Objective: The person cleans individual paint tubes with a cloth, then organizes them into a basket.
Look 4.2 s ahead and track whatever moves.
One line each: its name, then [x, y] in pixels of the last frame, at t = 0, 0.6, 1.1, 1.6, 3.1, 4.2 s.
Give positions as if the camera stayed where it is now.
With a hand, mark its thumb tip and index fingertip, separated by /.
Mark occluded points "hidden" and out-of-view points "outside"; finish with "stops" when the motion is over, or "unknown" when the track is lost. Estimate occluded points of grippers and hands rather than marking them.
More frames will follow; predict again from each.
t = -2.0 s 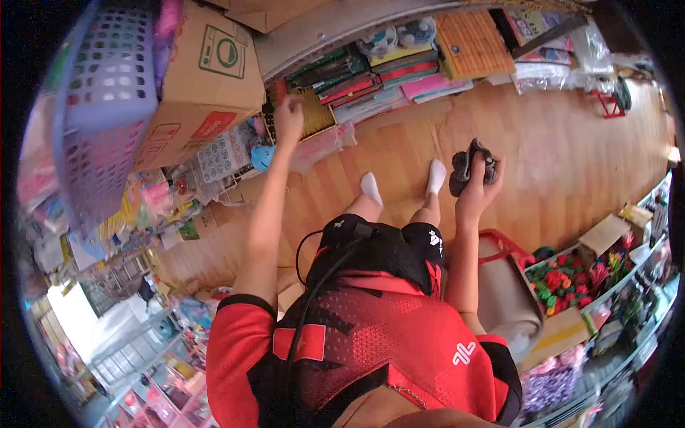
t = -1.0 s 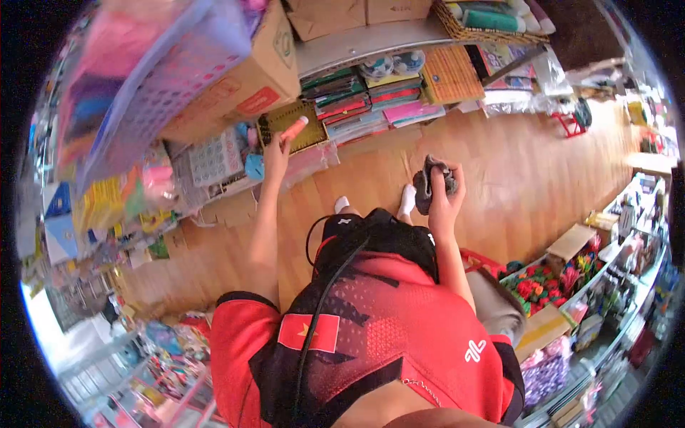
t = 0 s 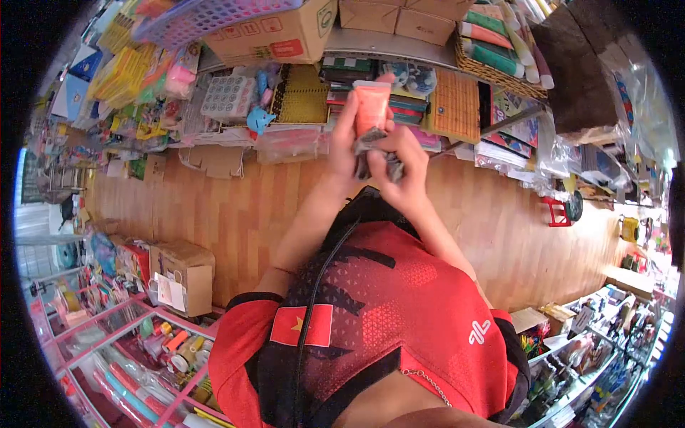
dark gray cloth: [378, 156] [383, 131] [384, 93] [389, 86] [407, 120] [418, 111]
orange paint tube: [371, 108] [375, 94] [362, 129] [374, 134] [387, 115] [424, 85]
left hand: [348, 91]/[385, 81] [355, 83]/[383, 77] [342, 85]/[371, 79] [358, 95]/[378, 93] [378, 82]/[388, 90] [389, 94]/[404, 111]
right hand: [380, 147]/[386, 142] [366, 118]/[378, 115] [360, 90]/[374, 83] [370, 73]/[387, 79] [404, 99]/[410, 112] [411, 94]/[425, 100]

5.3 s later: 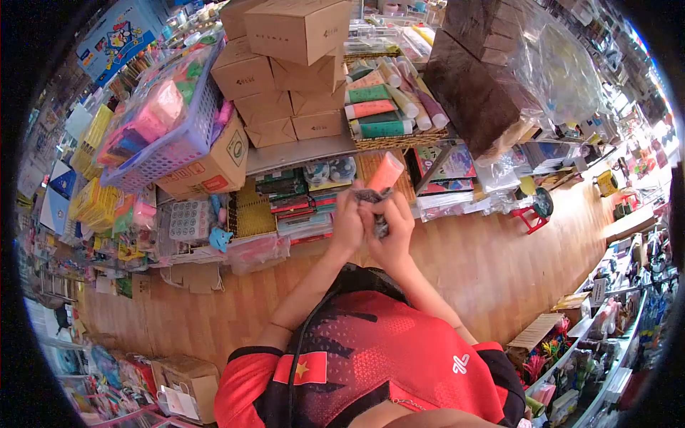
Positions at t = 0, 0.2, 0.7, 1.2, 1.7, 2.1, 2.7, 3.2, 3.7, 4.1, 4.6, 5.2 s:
dark gray cloth: [376, 210] [418, 177] [414, 212] [441, 196] [421, 197] [463, 173] [429, 203] [426, 199] [430, 212] [391, 221] [328, 237] [305, 266]
orange paint tube: [383, 177] [393, 200] [401, 187] [405, 211] [400, 191] [420, 188] [421, 172] [395, 120] [385, 111] [374, 112] stops
left hand: [347, 181]/[370, 191] [374, 188]/[394, 202] [376, 185]/[381, 191] [386, 206]/[385, 202] [384, 191]/[386, 199] [410, 187]/[414, 196] [433, 182]/[422, 168] [408, 133]/[399, 123] [379, 121]/[381, 103] [336, 193]/[341, 185] [242, 199]/[243, 199] [265, 153]/[268, 154]
right hand: [367, 203]/[378, 207] [406, 169]/[412, 177] [393, 201]/[396, 187] [439, 175]/[432, 160] [400, 187]/[420, 162] [489, 158]/[480, 139] [438, 174]/[422, 172] [436, 182]/[422, 182] [444, 198]/[432, 193] [401, 204]/[390, 199] [340, 226]/[330, 217] [320, 257]/[313, 247]

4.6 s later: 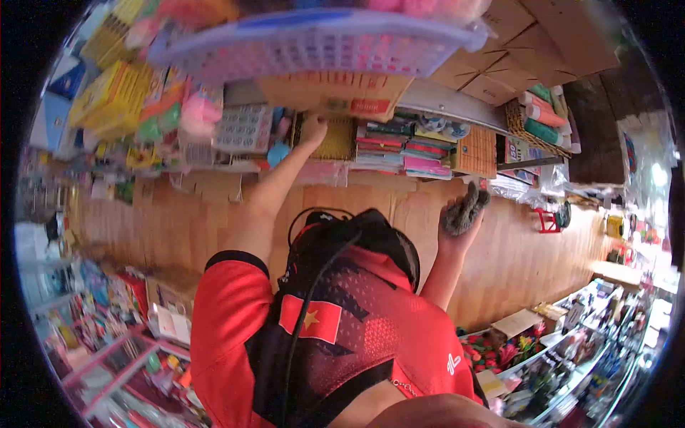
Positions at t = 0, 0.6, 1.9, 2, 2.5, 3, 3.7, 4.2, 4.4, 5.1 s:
dark gray cloth: [463, 210] [434, 233] [459, 213] [470, 221] [473, 188] [360, 219] [216, 265] [188, 275] [221, 306] [199, 291]
cream paint tube: hidden hidden [434, 170] [449, 181] [470, 248] [381, 270] [251, 304] [214, 301] [171, 288] [215, 311]
left hand: [328, 117]/[328, 117] [372, 73]/[370, 74] [436, 194]/[434, 170] [443, 203]/[443, 179] [464, 230]/[453, 198] [354, 260]/[345, 217] [212, 298]/[210, 250] [193, 307]/[185, 258] [175, 313]/[163, 260] [194, 314]/[186, 270]
right hand: [480, 204]/[472, 190] [454, 230]/[446, 214] [464, 210]/[469, 209] [474, 215]/[480, 215] [471, 197]/[478, 199] [351, 227]/[370, 222] [207, 272]/[224, 274] [172, 272]/[183, 275] [205, 297]/[213, 298] [194, 295]/[201, 296]

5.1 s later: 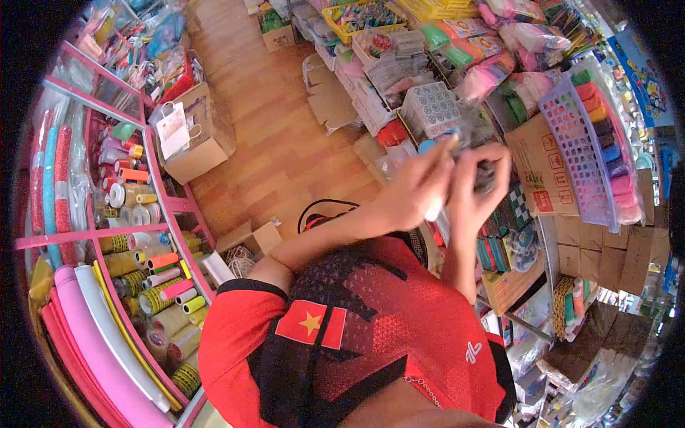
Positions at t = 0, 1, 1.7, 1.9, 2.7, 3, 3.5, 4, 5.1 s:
dark gray cloth: [479, 160] [417, 187] [457, 164] [444, 159] [470, 157] [430, 172] [473, 180] [525, 238] [548, 359]
cream paint tube: [441, 177] [410, 121] [442, 148] [435, 130] [428, 127] [441, 134] [446, 167] [497, 233] [583, 317]
left hand: [449, 158]/[461, 136] [400, 115]/[419, 121] [431, 143]/[436, 127] [422, 135]/[425, 109] [409, 135]/[419, 142] [418, 132]/[422, 141] [446, 153]/[452, 158] [506, 223]/[490, 232] [587, 322]/[580, 314]
right hand: [460, 153]/[467, 162] [416, 172]/[417, 177] [463, 141]/[465, 130] [429, 144]/[432, 134] [509, 154]/[484, 130] [443, 156]/[439, 142] [474, 172]/[502, 165] [542, 221]/[531, 224] [556, 369]/[556, 359]

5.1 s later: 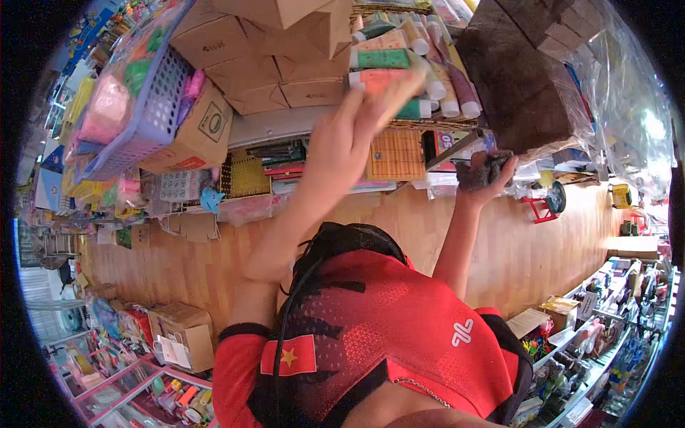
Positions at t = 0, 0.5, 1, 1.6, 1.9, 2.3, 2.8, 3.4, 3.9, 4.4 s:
dark gray cloth: [482, 171] [476, 185] [390, 192] [301, 219] [312, 222] [322, 215] [215, 265] [148, 291] [126, 323] [133, 319]
cream paint tube: [392, 96] [397, 68] [374, 69] hidden hidden hidden hidden hidden hidden hidden
teal paint tube: hidden hidden hidden [256, 139] [271, 135] [250, 157] [198, 243] [136, 280] [115, 319] [126, 321]
left hand: [372, 103]/[367, 109] [376, 77]/[365, 61] [284, 219]/[284, 216] [257, 154]/[258, 154] [277, 148]/[278, 147] [251, 168]/[244, 169] [213, 262]/[210, 249] [146, 301]/[144, 285] [127, 336]/[128, 323] [138, 336]/[134, 325]
right hand: [514, 161]/[494, 154] [506, 175]/[488, 167] [414, 161]/[392, 175] [304, 185]/[294, 191] [320, 191]/[306, 197] [322, 183]/[315, 191] [207, 256]/[200, 250] [142, 294]/[143, 289] [121, 327]/[122, 320] [128, 324]/[130, 314]

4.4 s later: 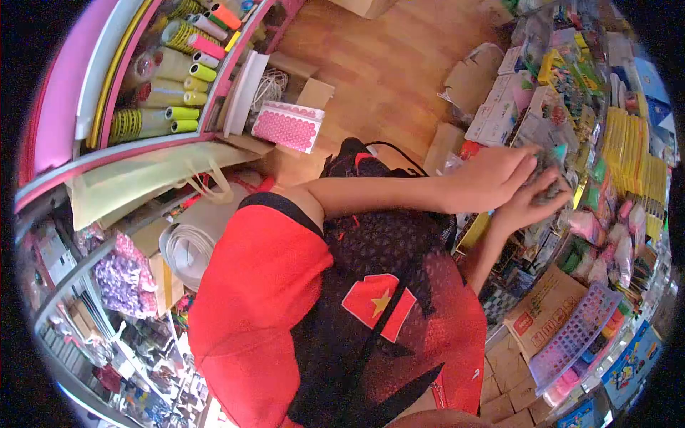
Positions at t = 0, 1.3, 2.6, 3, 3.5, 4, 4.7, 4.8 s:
dark gray cloth: [546, 177] [556, 165] [525, 136] [570, 155] [556, 190] [540, 262] [466, 381] [460, 389]
teal paint tube: [557, 154] [524, 163] [557, 75] [559, 139] [548, 175] [527, 257] [475, 378] [467, 387]
left hand: [532, 161]/[539, 147] [527, 149]/[523, 153] [551, 89]/[547, 84] [565, 123]/[552, 150] [560, 163]/[534, 178] [552, 245]/[527, 251] [477, 372]/[482, 369] [471, 384]/[474, 379]
right hand: [554, 167]/[552, 172] [559, 146]/[563, 151] [550, 123]/[549, 118] [588, 139]/[587, 131] [574, 174]/[575, 174] [549, 255]/[557, 258] [476, 388]/[481, 380] [467, 398]/[474, 391]

